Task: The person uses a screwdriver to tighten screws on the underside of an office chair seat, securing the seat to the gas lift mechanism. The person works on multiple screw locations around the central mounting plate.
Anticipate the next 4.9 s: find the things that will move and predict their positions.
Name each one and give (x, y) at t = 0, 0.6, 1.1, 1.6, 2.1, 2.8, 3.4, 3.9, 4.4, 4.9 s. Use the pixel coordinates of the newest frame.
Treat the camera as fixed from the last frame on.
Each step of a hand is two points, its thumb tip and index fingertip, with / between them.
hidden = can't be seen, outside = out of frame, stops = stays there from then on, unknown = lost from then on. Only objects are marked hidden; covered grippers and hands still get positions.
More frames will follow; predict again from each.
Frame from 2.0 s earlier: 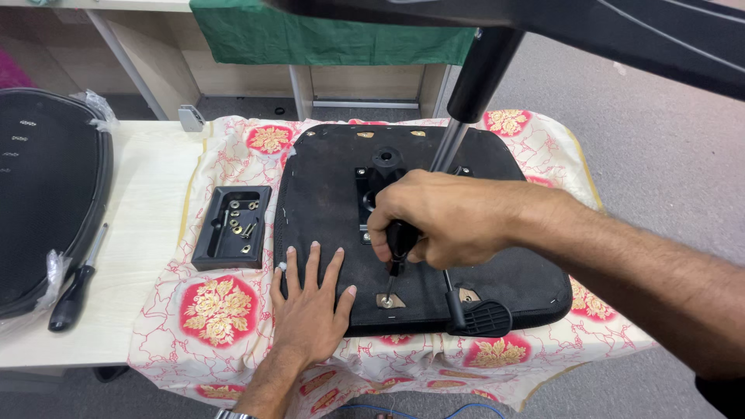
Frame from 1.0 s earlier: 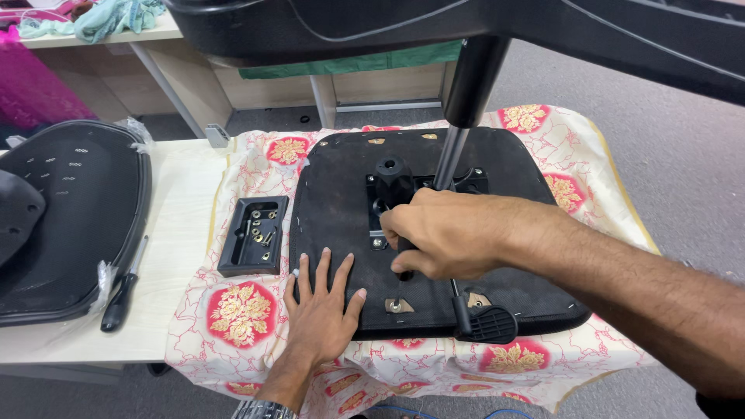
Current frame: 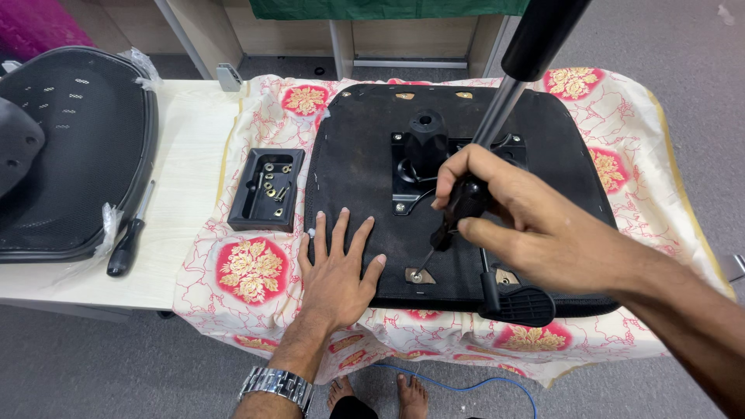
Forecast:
black-handled flathead screwdriver: (448, 228) (427, 239) (436, 227) (437, 227) (455, 227) (422, 232) (455, 235) (448, 235) (449, 228) (508, 224)
right hand: (459, 230)/(440, 200) (408, 191)/(407, 202) (447, 156)/(434, 184) (457, 159)/(423, 190) (449, 170)/(456, 195) (413, 188)/(393, 199) (457, 171)/(457, 183) (418, 228)/(454, 193) (432, 209)/(441, 176) (544, 186)/(549, 184)

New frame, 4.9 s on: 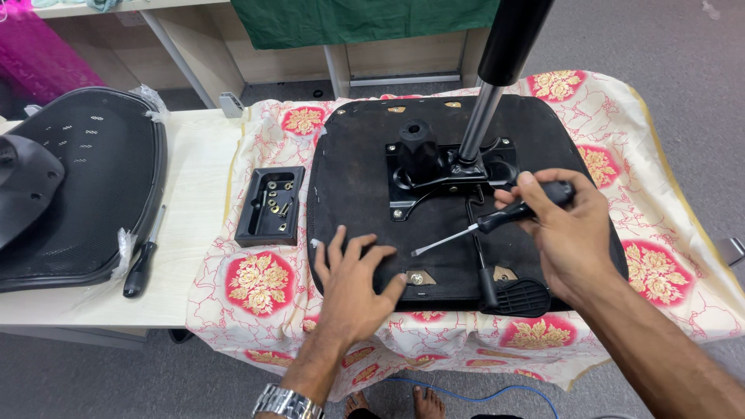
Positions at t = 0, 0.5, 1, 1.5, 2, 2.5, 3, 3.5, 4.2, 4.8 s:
black-handled flathead screwdriver: (498, 218) (508, 244) (501, 241) (460, 225) (494, 215) (493, 231) (500, 234) (483, 215) (437, 227) (408, 220)
left hand: (400, 284)/(391, 253) (425, 280)/(420, 275) (437, 295)/(411, 270) (427, 295)/(416, 268) (422, 282)/(413, 281) (429, 285)/(413, 288) (427, 290)/(418, 263) (428, 290)/(413, 277) (425, 285)/(417, 276) (421, 277)/(425, 269)
right hand: (527, 179)/(533, 177) (550, 213)/(546, 226) (532, 208)/(540, 210) (450, 207)/(475, 187) (497, 187)/(519, 176) (476, 233)/(496, 206) (485, 231)/(496, 214) (479, 214)/(494, 186) (429, 235)/(438, 210) (398, 242)/(393, 209)

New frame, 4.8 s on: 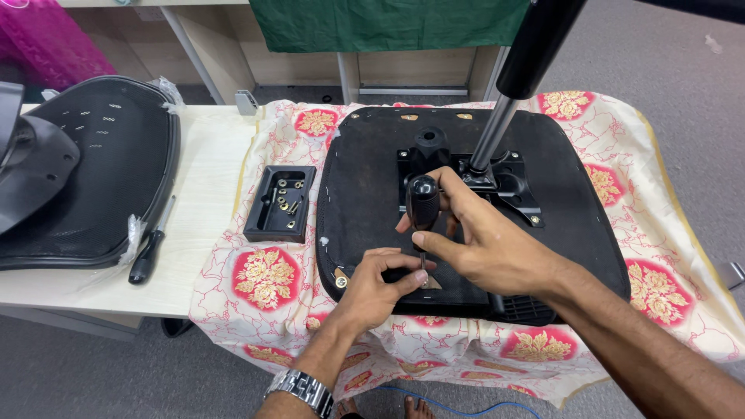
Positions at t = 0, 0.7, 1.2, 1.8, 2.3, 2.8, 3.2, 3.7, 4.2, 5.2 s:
left hand: (428, 276)/(433, 270) (440, 275)/(421, 275) (435, 274)/(431, 264) (441, 276)/(422, 279) (440, 275)/(418, 280) (439, 274)/(425, 262) (431, 280)/(434, 271) (434, 275)/(428, 270) (433, 275)/(429, 270) (443, 277)/(423, 277)
right hand: (413, 237)/(410, 205) (414, 240)/(415, 206) (433, 206)/(413, 161) (415, 229)/(408, 194) (394, 220)/(395, 195) (436, 200)/(422, 197) (407, 204)/(410, 225) (398, 217)/(421, 188) (397, 218)/(393, 197) (411, 215)/(409, 202)

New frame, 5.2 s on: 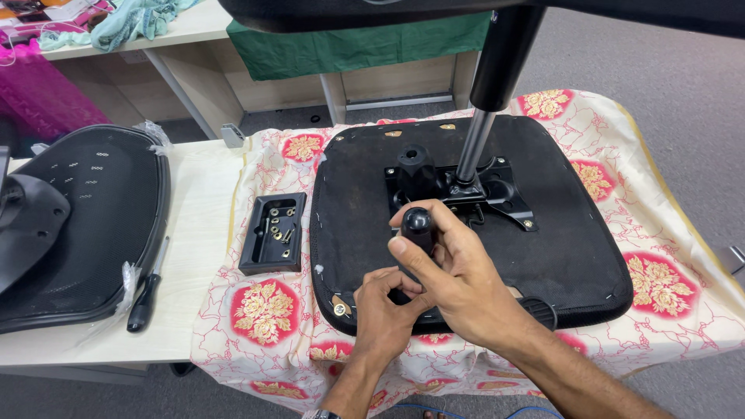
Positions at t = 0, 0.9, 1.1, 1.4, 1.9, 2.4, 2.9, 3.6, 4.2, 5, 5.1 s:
black-handled flathead screwdriver: (417, 239) (547, 230) (547, 241) (544, 258) (550, 261) (550, 261) (548, 262) (546, 259) (546, 260) (493, 224) (477, 230)
left hand: (439, 295)/(420, 297) (443, 303)/(411, 312) (438, 313)/(412, 305) (430, 305)/(421, 305) (432, 311)/(426, 290) (435, 310)/(427, 289) (433, 305)/(413, 310) (438, 303)/(416, 307) (437, 304)/(416, 312) (436, 311)/(420, 295) (432, 305)/(426, 299)
right hand: (396, 243)/(394, 228) (620, 192)/(589, 198) (613, 224)/(579, 224) (606, 234)/(572, 237) (613, 234)/(574, 236) (611, 232)/(575, 236) (608, 232)/(573, 235) (606, 230)/(571, 234) (606, 232)/(571, 236) (523, 177)/(515, 184) (488, 193)/(494, 192)

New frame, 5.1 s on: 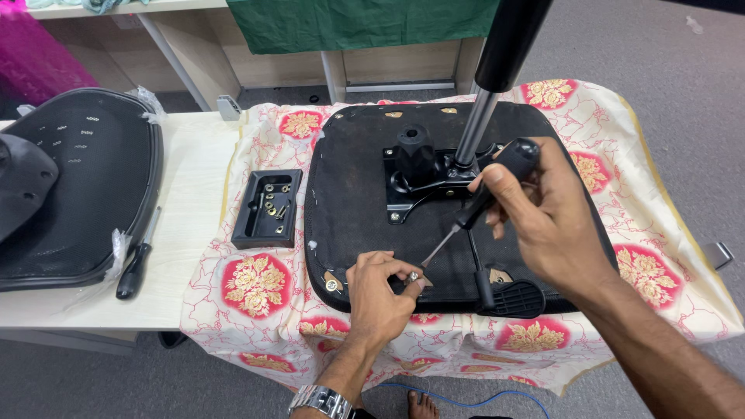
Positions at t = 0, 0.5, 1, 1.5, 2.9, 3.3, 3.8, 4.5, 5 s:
black-handled flathead screwdriver: (477, 206) (486, 211) (524, 208) (506, 213) (510, 207) (529, 230) (528, 224) (509, 219) (508, 222)
small metal screw: (413, 277) (411, 272) (406, 265) (366, 223) (286, 209) stops
small metal washer: hidden hidden (416, 279) (416, 279) (416, 279) (414, 279) (410, 277) (274, 220) (276, 223)
left hand: (426, 283)/(420, 277) (432, 277)/(409, 281) (414, 262)/(412, 259) (362, 226)/(375, 234) (334, 227)/(329, 224) (417, 282)/(409, 272) (408, 270)/(404, 273) (268, 223)/(270, 219) (269, 223)/(273, 221)
right hand: (491, 168)/(496, 168) (504, 173)/(515, 175) (558, 163)/(560, 172) (533, 155)/(523, 169) (558, 148)/(544, 169) (583, 174)/(566, 192) (579, 167)/(560, 182) (555, 161)/(538, 179) (559, 166)/(540, 182)

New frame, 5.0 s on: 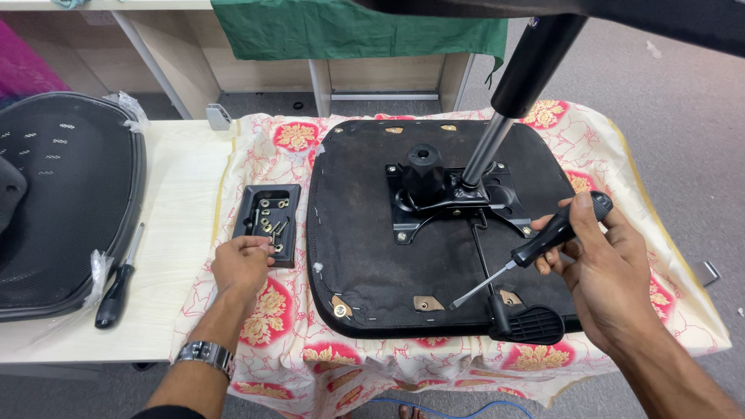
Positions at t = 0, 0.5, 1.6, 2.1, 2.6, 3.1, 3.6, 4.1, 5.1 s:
black-handled flathead screwdriver: (531, 250) (483, 258) (353, 271) (325, 283) (319, 287) (310, 282) (307, 276) (335, 276) (323, 281)
left hand: (266, 244)/(270, 241) (331, 289)/(311, 280) (332, 292)/(305, 267) stops
right hand: (585, 197)/(562, 211) (507, 224)/(503, 223) (337, 263)/(364, 240) (322, 292)/(335, 262) (315, 301)/(319, 273) (285, 247)/(314, 277) (294, 287)/(314, 251) (323, 253)/(348, 248) (302, 262)/(335, 260)

